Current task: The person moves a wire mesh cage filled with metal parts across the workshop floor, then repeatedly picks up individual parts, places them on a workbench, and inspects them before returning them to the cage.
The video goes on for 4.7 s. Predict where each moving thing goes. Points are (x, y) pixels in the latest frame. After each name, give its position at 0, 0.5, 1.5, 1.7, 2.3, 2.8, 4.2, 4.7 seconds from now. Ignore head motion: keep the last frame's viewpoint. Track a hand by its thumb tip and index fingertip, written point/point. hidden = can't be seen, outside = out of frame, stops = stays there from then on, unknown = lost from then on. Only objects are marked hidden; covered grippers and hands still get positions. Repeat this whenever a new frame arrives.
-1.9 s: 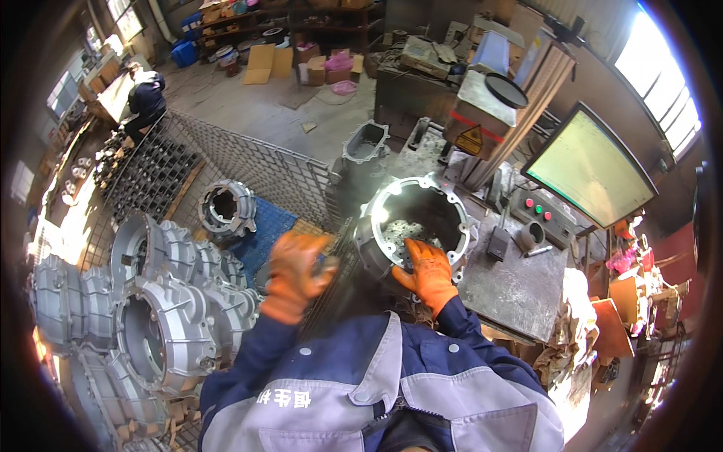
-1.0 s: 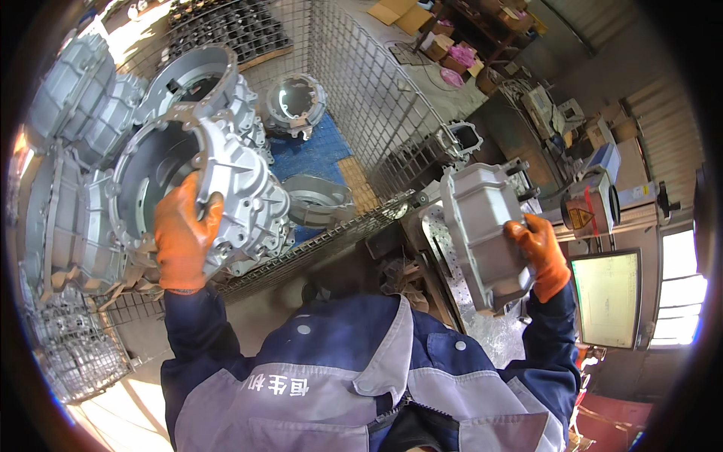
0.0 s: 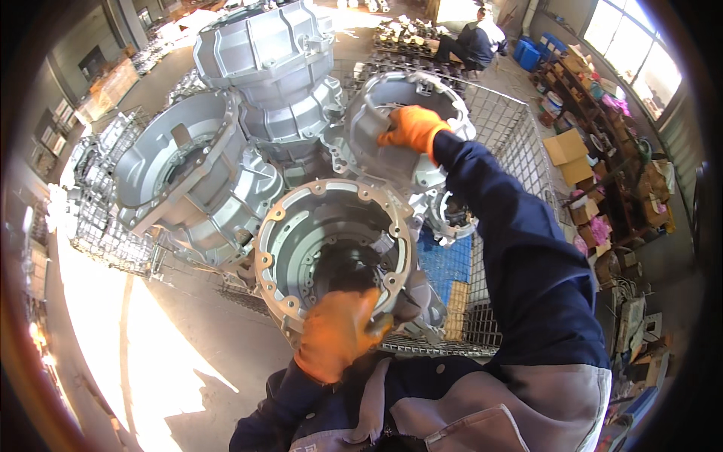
silver cast metal bell housing: (425, 307) (425, 307) (440, 277) (467, 281) (478, 434) (479, 440) (502, 409) (511, 408)
left hand: (389, 320)/(373, 301) (393, 299)/(385, 275) (381, 294)/(376, 277) (424, 293)/(402, 254) (473, 372)/(487, 363) (466, 413)/(468, 423) (490, 385)/(486, 385) (490, 420)/(501, 408)
right hand: (382, 142)/(397, 128) (492, 138)/(486, 133) (453, 279)/(456, 279) (481, 294)/(482, 299) (526, 448)/(532, 442) (525, 418)/(528, 414) outside/(456, 448) (464, 431)/(463, 426)

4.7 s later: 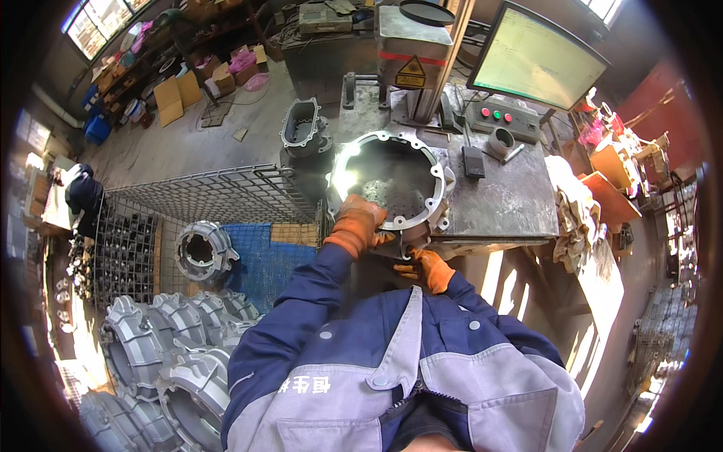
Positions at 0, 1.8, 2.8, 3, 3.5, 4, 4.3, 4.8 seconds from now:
silver cast metal bell housing: (389, 189) (392, 188) (393, 184) (391, 186) (390, 191) (390, 208) (391, 207) (391, 196)
left hand: (388, 239)/(374, 221) (404, 237)/(387, 222) (400, 240)/(388, 224) (404, 242)/(388, 225) (401, 241)/(387, 227) (411, 251)/(399, 236) (410, 251)/(398, 236) (406, 244)/(392, 229)
right hand: (414, 250)/(407, 251) (424, 242)/(419, 247) (471, 177)/(472, 170) (467, 201)/(470, 200) (438, 291)/(447, 295) (443, 248)/(426, 254) (438, 246)/(423, 250) (425, 248)/(414, 249)

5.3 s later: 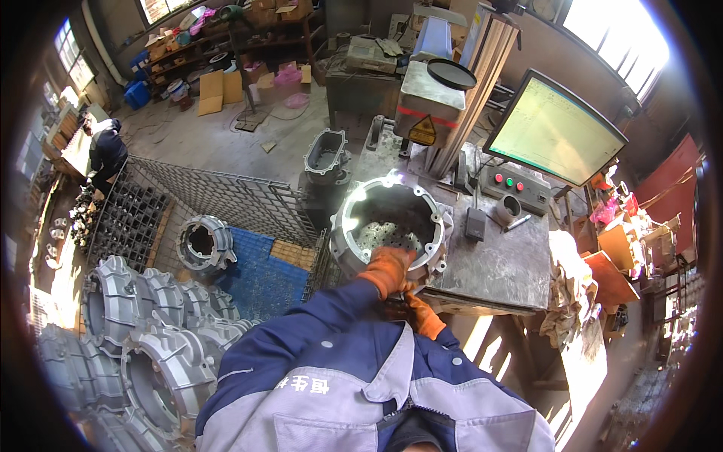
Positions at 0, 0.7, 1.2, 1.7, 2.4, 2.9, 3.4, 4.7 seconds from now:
silver cast metal bell housing: (391, 233) (395, 229) (390, 237) (379, 324) (90, 332) (75, 307) (80, 303) (80, 303)
left hand: (412, 283)/(406, 261) (420, 273)/(410, 266) (420, 278)/(407, 268) (326, 350)/(332, 345) unknown
right hand: (408, 292)/(395, 294) (412, 295)/(404, 296) (404, 303)/(400, 303) (411, 356)/(396, 350) (153, 332)/(146, 326) (97, 296)/(89, 291) (102, 240)/(107, 250) (205, 253)/(203, 247)

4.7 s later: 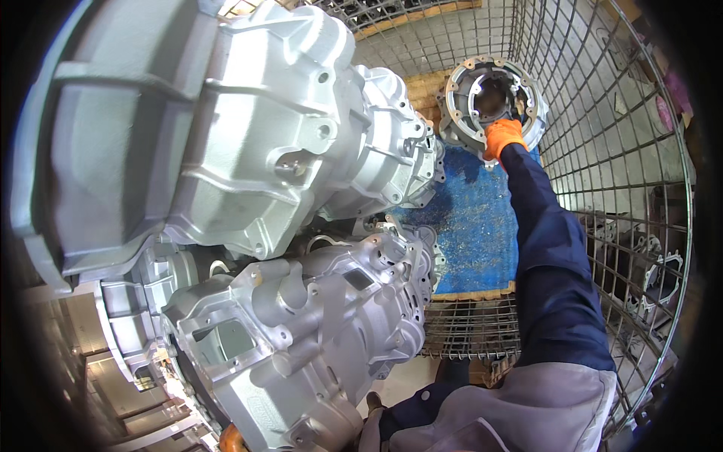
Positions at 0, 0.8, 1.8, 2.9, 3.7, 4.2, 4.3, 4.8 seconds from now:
silver cast metal bell housing: (493, 104) (472, 341) outside outside (557, 438) stops
left hand: (280, 449)/(236, 425) outside outside outside outside outside outside outside
right hand: (487, 158)/(492, 143) (505, 384)/(495, 373) unknown

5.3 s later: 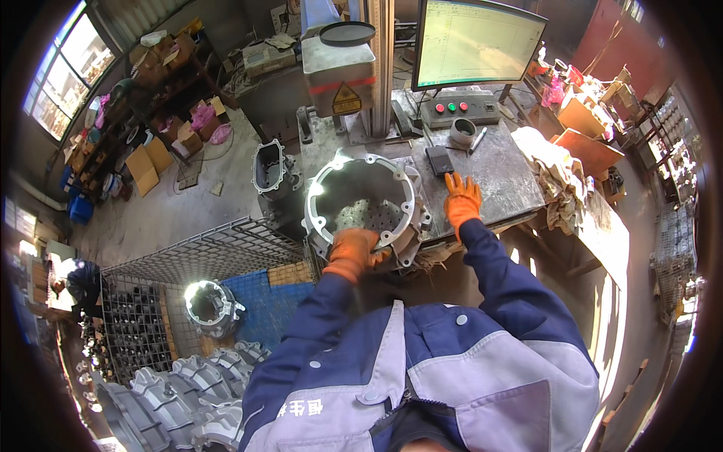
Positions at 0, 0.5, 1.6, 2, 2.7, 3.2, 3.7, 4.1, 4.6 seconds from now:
silver cast metal bell housing: (365, 210) (364, 208) (363, 211) (366, 213) (366, 210) (368, 214) (381, 208) (382, 204) (394, 219)
left hand: (384, 254)/(371, 247) (383, 252)/(373, 246) (384, 256)/(374, 246) (387, 260)/(374, 251) (388, 258)/(374, 249) (397, 259)/(381, 239) (425, 244)/(408, 237) (429, 240)/(412, 236) (448, 246)/(431, 243)
right hand: (449, 196)/(450, 176) (448, 181)/(446, 167) (411, 264)/(409, 262) (414, 257)/(410, 267) (430, 281)/(417, 260) (416, 262)/(403, 269) (427, 278)/(409, 274) (429, 259)/(412, 263) (444, 281)/(440, 278)

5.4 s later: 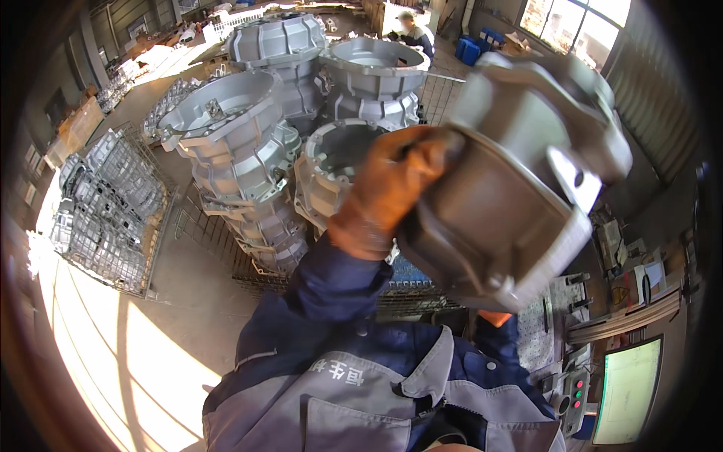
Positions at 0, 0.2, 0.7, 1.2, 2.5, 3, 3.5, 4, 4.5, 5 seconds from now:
silver cast metal bell housing: (514, 181) (397, 135) (350, 143) (353, 129) hidden hidden hidden (369, 114) stops
silver cast metal bell housing: (434, 173) (434, 173) (434, 173) (434, 173) (434, 173) (431, 162) (449, 160) (481, 179) (552, 217) (566, 291)
left hand: (441, 159)/(455, 144) (321, 151)/(323, 125) (310, 200)/(306, 189) (348, 180)/(333, 163) (435, 194)/(435, 181) (425, 183)/(426, 181) (451, 180)/(443, 175) (470, 183)/(467, 192) (532, 185)/(528, 199) (577, 264)/(576, 270)
right hand: (502, 257)/(486, 250) (471, 202)/(450, 197) (421, 121)/(420, 109) (415, 84)/(411, 85) (519, 181)/(513, 178) (516, 182)/(512, 180) (522, 182)/(517, 178) (525, 182)/(526, 174) (505, 294)/(504, 289) (523, 347)/(513, 333)

